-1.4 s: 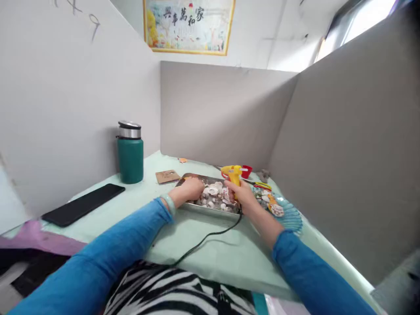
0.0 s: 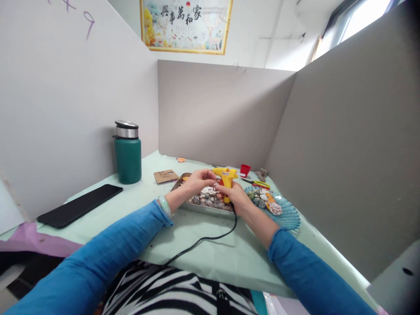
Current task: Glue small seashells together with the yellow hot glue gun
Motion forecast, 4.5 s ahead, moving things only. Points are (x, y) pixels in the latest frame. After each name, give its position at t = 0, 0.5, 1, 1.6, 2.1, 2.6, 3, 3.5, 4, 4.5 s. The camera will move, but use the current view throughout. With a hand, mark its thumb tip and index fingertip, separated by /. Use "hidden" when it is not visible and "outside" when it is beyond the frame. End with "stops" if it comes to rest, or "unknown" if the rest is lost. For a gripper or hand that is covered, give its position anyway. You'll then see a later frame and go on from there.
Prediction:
yellow hot glue gun: (227, 176) (229, 176) (229, 174) (236, 173) (233, 178) stops
small white seashell piece: (216, 179) (219, 182) (217, 184) (211, 180) (207, 176) stops
left hand: (217, 183)/(215, 180) (219, 184)/(217, 181) (218, 187)/(218, 185) (215, 180)/(211, 180) (209, 177)/(209, 175) stops
right hand: (214, 186)/(217, 183) (216, 185)/(219, 183) (216, 185)/(221, 180) (226, 177)/(225, 186) (226, 184)/(222, 189) (224, 185)/(222, 190) (224, 186)/(222, 192) (224, 186)/(225, 195) stops

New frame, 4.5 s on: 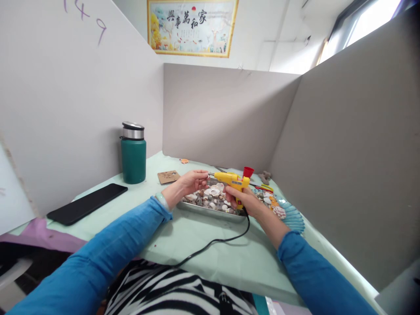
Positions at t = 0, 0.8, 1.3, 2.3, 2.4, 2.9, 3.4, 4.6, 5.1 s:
yellow hot glue gun: (236, 181) (236, 181) (237, 181) (237, 180) (237, 180) (229, 186) (221, 197) stops
small white seashell piece: (209, 175) (209, 174) (209, 176) (210, 175) (210, 175) (207, 176) (215, 181) (218, 184) (218, 184)
left hand: (210, 176)/(212, 173) (211, 176)/(212, 175) (211, 176)/(211, 176) (212, 175)/(210, 176) (212, 175)/(210, 176) (210, 172)/(207, 174) (216, 182)/(213, 182) (216, 187)/(214, 187) (217, 188)/(215, 188)
right hand: (226, 188)/(228, 197) (226, 188)/(226, 195) (227, 187)/(228, 196) (227, 186)/(229, 196) (227, 186)/(229, 197) (222, 192)/(227, 189) (217, 202)/(223, 201) (220, 187)/(219, 187) (221, 188)/(221, 190)

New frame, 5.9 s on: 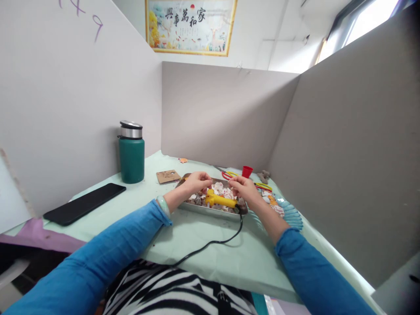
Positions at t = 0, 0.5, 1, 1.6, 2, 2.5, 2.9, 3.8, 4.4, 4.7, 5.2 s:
right hand: (229, 182)/(230, 184) (236, 183)/(237, 186) (240, 185)/(240, 188) (220, 185)/(219, 189) (218, 187)/(220, 190) (219, 185)/(220, 190) (220, 184)/(217, 189) (219, 184)/(220, 188) (220, 186)/(216, 189) (221, 186)/(217, 188) (221, 188)/(219, 191)

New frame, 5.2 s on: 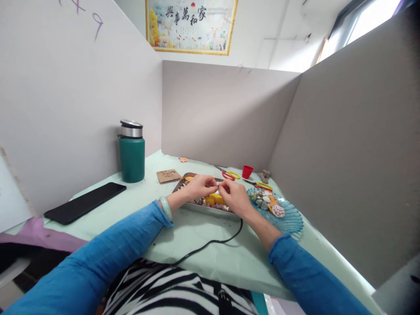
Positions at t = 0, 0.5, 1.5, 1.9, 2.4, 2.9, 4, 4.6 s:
yellow hot glue gun: (219, 199) (219, 199) (219, 199) (219, 200) (224, 187) (234, 175) (233, 179) (233, 179)
small white seashell piece: (218, 184) (218, 184) (217, 184) (212, 181) (202, 174) (207, 175) stops
left hand: (216, 188)/(215, 190) (218, 188)/(215, 188) (219, 187)/(216, 189) (213, 184)/(212, 183) (205, 174)/(202, 173) (209, 177)/(207, 176) stops
right hand: (221, 188)/(220, 190) (220, 186)/(220, 189) (219, 187)/(219, 189) (218, 193)/(221, 194) (222, 189)/(222, 188) (227, 185)/(226, 184) (224, 187)/(224, 188) (225, 187)/(224, 189)

